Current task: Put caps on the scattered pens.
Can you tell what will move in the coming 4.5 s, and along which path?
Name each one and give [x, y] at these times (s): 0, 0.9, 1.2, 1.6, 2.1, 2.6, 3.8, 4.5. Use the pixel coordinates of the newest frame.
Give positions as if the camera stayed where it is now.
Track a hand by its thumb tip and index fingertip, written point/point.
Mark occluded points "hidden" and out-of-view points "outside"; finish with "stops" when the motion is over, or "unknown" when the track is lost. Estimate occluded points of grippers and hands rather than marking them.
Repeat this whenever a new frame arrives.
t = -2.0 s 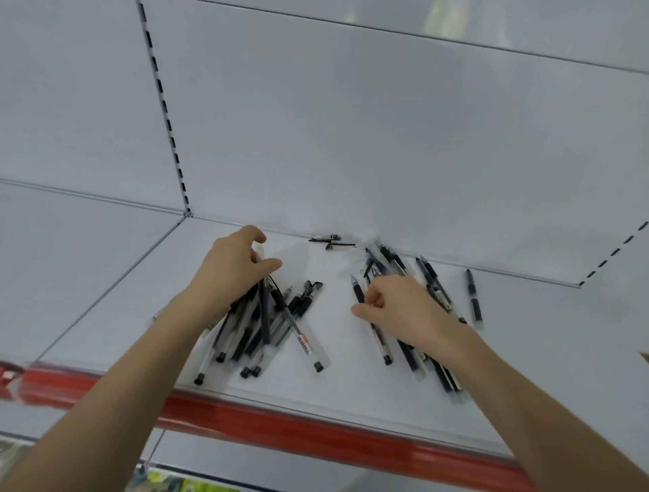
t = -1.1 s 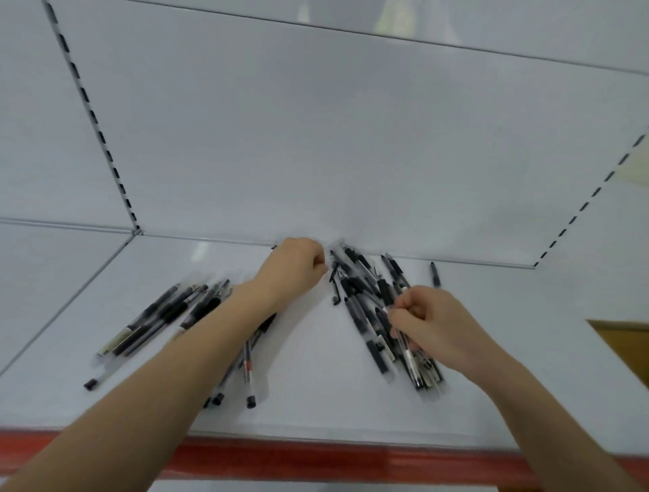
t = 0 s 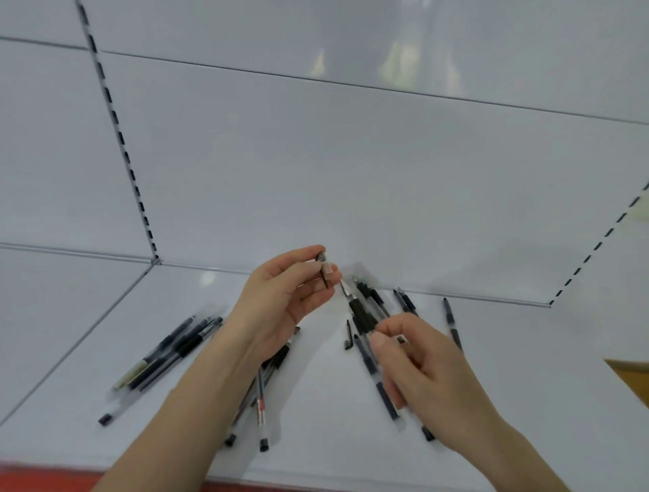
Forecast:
clear pen with black grip: [386, 360] [377, 370] [201, 381] [195, 392] hidden hidden hidden hidden
black gel pen: hidden hidden hidden hidden [387, 365] [401, 367] [390, 322] [379, 335]
pen cap with black clip: [323, 269] [339, 298] hidden hidden hidden hidden hidden hidden
left hand: [320, 265]/[330, 250] [339, 282]/[340, 276] [258, 280]/[267, 283] [249, 303]/[250, 297] [308, 291]/[314, 289] [323, 299]/[335, 288] [333, 269]/[344, 252] [325, 266]/[330, 252]
right hand: [369, 331]/[371, 349] [352, 334]/[358, 356] [375, 343]/[383, 356] [356, 357]/[370, 360] [379, 346]/[388, 361] [389, 349]/[395, 364] [379, 305]/[383, 325] [371, 324]/[376, 346]

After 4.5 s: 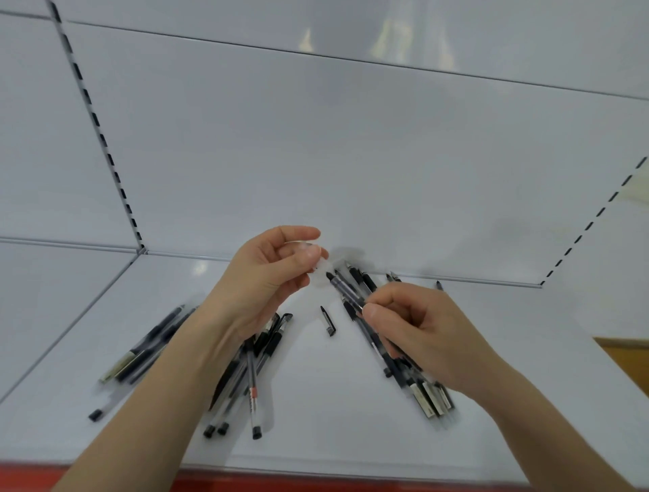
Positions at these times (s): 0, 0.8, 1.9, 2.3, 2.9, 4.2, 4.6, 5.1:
black gel pen: [372, 319] [329, 358] [255, 399] stops
black-grip pen with red label: [365, 335] [365, 335] [364, 347] [382, 303] [367, 331] [295, 402] [290, 397] [290, 397]
black gel pen with beige label: hidden hidden hidden hidden hidden hidden [379, 343] [416, 345]
translucent pen cap: [312, 254] [313, 301] [282, 334] [273, 345] stops
pen cap with black clip: [329, 322] [329, 322] [333, 331] [314, 271] [313, 267] [308, 337] [302, 336] [302, 336]
left hand: [317, 250]/[322, 236] [316, 289]/[318, 281] [327, 319]/[334, 318] [307, 258]/[313, 251] [308, 257]/[312, 245] [315, 318]/[310, 303] [310, 298]/[309, 292] [331, 277]/[329, 266]
right hand: [364, 309]/[370, 330] [377, 298]/[381, 314] [358, 335]/[378, 336] [375, 294]/[375, 302] [349, 327]/[346, 329] [371, 349]/[397, 361] [384, 350]/[398, 362] [406, 350]/[399, 326]

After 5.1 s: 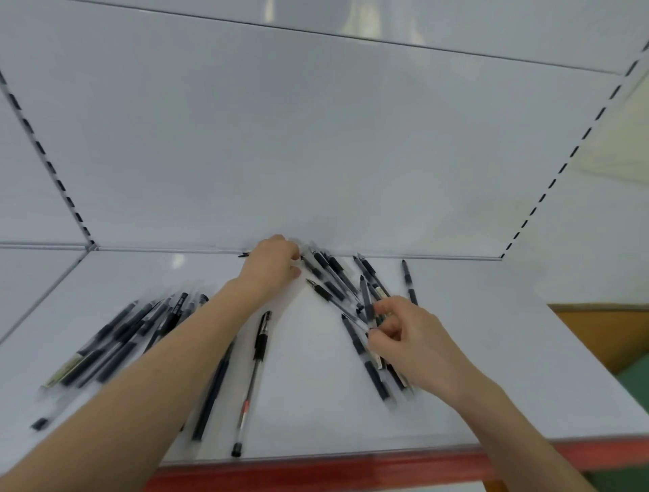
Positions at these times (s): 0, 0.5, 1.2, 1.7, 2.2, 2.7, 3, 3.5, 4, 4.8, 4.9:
black gel pen with beige label: [373, 323] [362, 293] [338, 301] [330, 310] [296, 350] [264, 390] stops
black gel pen with beige label: [365, 357] [365, 357] [365, 357] [365, 357] [365, 357] [353, 358] [353, 336] [362, 336] [369, 336] [371, 335] [366, 334]
translucent pen cap: hidden [284, 253] [278, 258] [295, 263] [288, 289] [271, 332] stops
left hand: [297, 262]/[295, 252] [287, 251]/[299, 237] [285, 260]/[289, 238] [284, 242]/[297, 230] [298, 281]/[305, 269] [286, 304]/[276, 294] [269, 262]/[267, 254] [270, 263]/[271, 262] [279, 246]/[286, 241] [298, 252]/[300, 256] [304, 257]/[299, 261]
right hand: [368, 328]/[362, 306] [353, 283]/[352, 292] [332, 299]/[329, 310] [320, 301]/[318, 319] [367, 293]/[374, 312] [337, 341]/[352, 338] [345, 325]/[346, 330] [351, 323]/[354, 329] [358, 325]/[361, 332] [360, 322]/[362, 329] [353, 321]/[358, 328]

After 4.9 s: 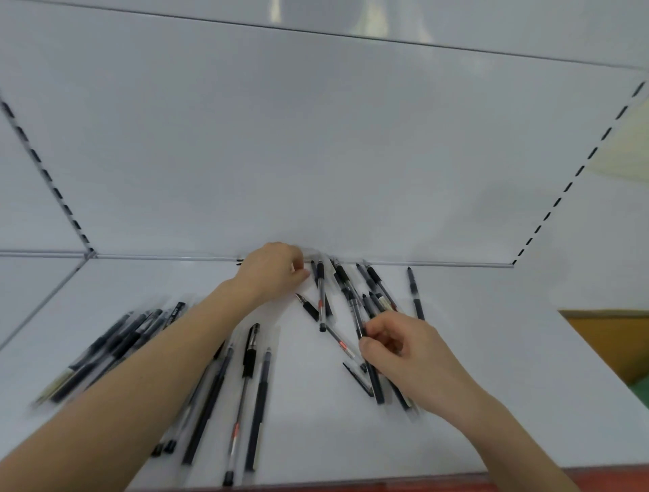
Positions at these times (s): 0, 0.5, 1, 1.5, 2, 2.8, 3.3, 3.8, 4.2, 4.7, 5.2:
black gel pen with beige label: [367, 351] [367, 345] [301, 355] [320, 338] [306, 348] [315, 343] [285, 352] [293, 403] stops
clear pen with black grip: [321, 294] [321, 294] [321, 294] [321, 294] [321, 294] [321, 294] [321, 294] [318, 288] [349, 279] [360, 304] [334, 321]
translucent pen cap: [305, 261] [307, 243] [267, 260] [263, 277] [254, 273] [276, 277] [263, 292] [274, 322] [282, 343] stops
pen cap with black clip: [275, 269] [275, 269] [275, 269] [275, 269] [275, 269] [275, 269] [275, 269] [275, 269] [274, 267] [281, 272] [274, 252]
left hand: [305, 265]/[299, 269] [303, 237]/[314, 229] [267, 249]/[280, 230] [273, 270]/[293, 242] [246, 260]/[257, 248] [280, 257]/[285, 240] [279, 278]/[276, 259] [298, 315]/[286, 300] [266, 262]/[266, 262] [274, 263]/[276, 264] [255, 254]/[268, 250]
right hand: [353, 336]/[358, 344] [360, 336]/[360, 343] [299, 333]/[300, 350] [321, 321]/[315, 330] [309, 345]/[305, 348] [296, 320]/[298, 345] [334, 298]/[336, 318] [311, 302]/[339, 314] [349, 297]/[348, 295] [353, 301]/[356, 313] [333, 314]/[325, 325]

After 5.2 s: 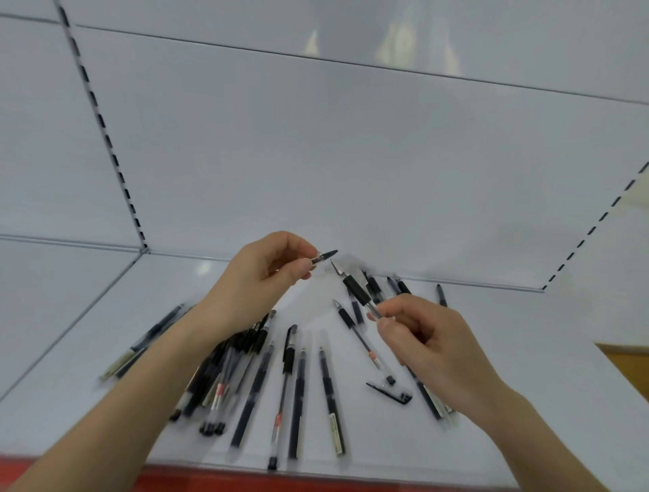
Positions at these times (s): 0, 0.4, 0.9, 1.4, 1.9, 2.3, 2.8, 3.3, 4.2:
clear pen with black grip: [383, 323] [378, 338] [372, 348] [281, 383] [273, 380] stops
black-grip pen with red label: [364, 342] [364, 342] [364, 342] [363, 341] [388, 336] [396, 345] [375, 328] [367, 333] [349, 357]
pen cap with black clip: [322, 258] [323, 274] [327, 273] [280, 317] hidden hidden hidden hidden hidden
pen cap with black clip: [289, 266] [289, 266] [289, 266] [289, 266] [293, 266] [298, 267] [310, 250] [312, 256] [327, 302]
left hand: [307, 259]/[320, 256] [327, 261]/[333, 249] [332, 259]/[331, 251] [290, 296]/[289, 297] [286, 263]/[290, 259] [294, 265]/[292, 263] [306, 240]/[319, 232] [303, 241]/[316, 231] [331, 280]/[332, 286]
right hand: [377, 319]/[369, 328] [371, 335]/[363, 342] [361, 328]/[361, 345] [348, 327]/[357, 323] [374, 319]/[372, 320] [382, 326]/[382, 329] [353, 301]/[350, 312] [344, 310]/[342, 323] [378, 333]/[385, 347]

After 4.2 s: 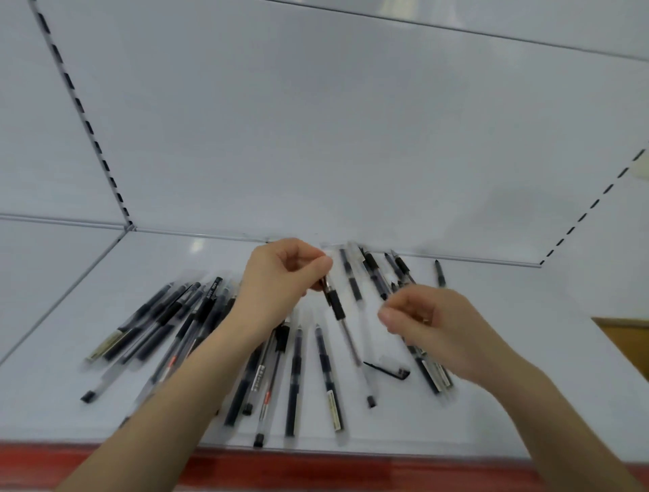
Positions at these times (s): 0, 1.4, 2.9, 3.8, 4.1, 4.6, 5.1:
black-grip pen with red label: [347, 335] [360, 357] stops
clear pen with black grip: hidden hidden [407, 275] [337, 270] [332, 276] [286, 317] [250, 335]
pen cap with black clip: [324, 279] hidden hidden [335, 307] stops
pen cap with black clip: [387, 371] [505, 337] [484, 314] [415, 249] [411, 253] [344, 283] [295, 294]
left hand: [328, 256]/[329, 262] [445, 276]/[427, 278] [408, 268]/[407, 265] [355, 274]/[376, 261] [353, 276]/[372, 265] [307, 303]/[314, 317] [269, 312]/[263, 303]
right hand: [377, 310]/[384, 324] [504, 335]/[505, 331] [482, 312]/[483, 313] [425, 241]/[425, 238] [408, 246]/[404, 247] [390, 258]/[387, 260] [365, 260]/[372, 259]

